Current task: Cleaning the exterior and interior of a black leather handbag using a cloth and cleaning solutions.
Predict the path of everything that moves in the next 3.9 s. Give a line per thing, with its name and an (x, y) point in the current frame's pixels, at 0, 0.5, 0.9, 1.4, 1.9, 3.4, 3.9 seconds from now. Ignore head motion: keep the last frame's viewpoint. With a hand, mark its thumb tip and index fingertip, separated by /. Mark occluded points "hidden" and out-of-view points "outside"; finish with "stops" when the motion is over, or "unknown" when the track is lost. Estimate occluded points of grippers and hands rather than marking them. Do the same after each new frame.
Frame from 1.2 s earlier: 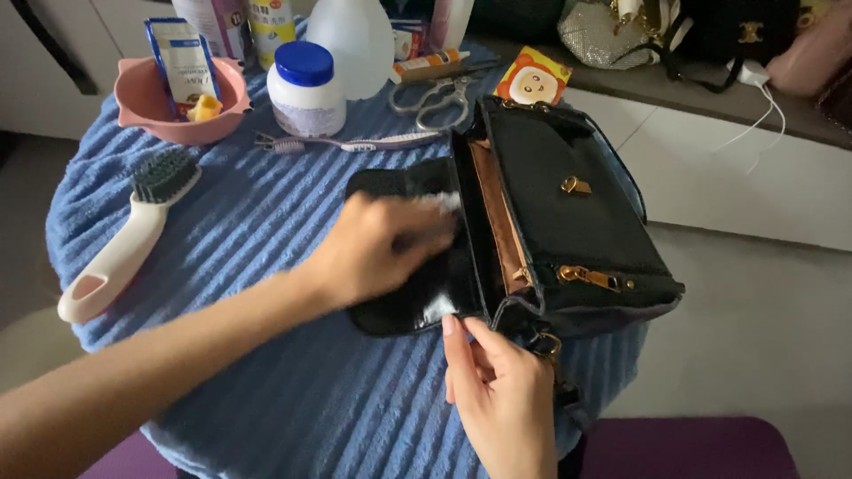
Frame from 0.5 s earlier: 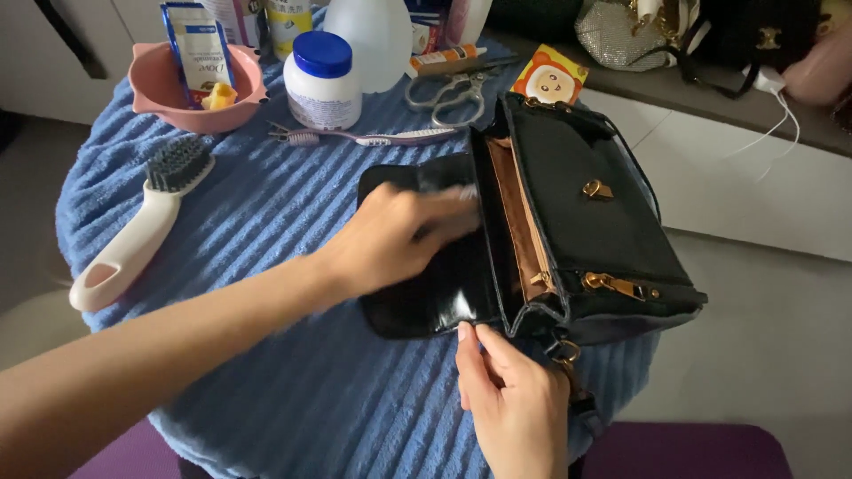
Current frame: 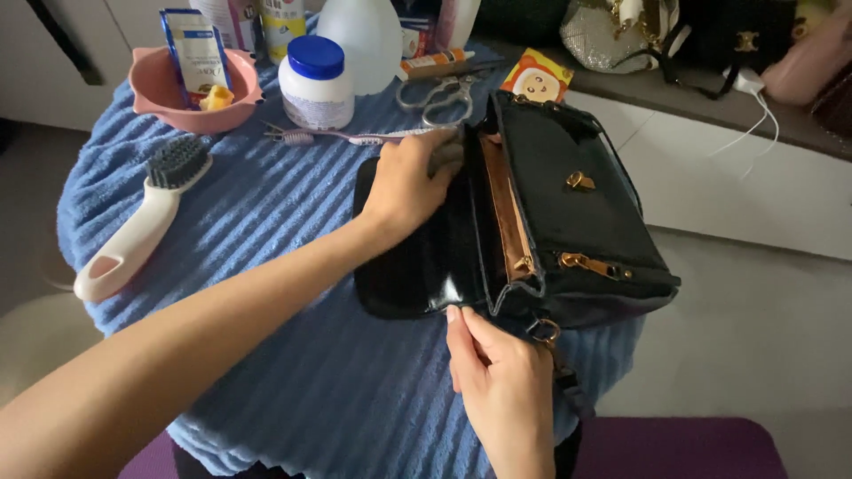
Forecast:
small gray-white cleaning cloth: (446, 154) (455, 260) (465, 305) (461, 178) (459, 223) (463, 294) (487, 222)
left hand: (447, 168)/(458, 146) (456, 276)/(468, 165) (439, 309)/(501, 203) (452, 192)/(467, 96) (445, 238)/(480, 165) (449, 312)/(496, 203) (462, 240)/(476, 180)

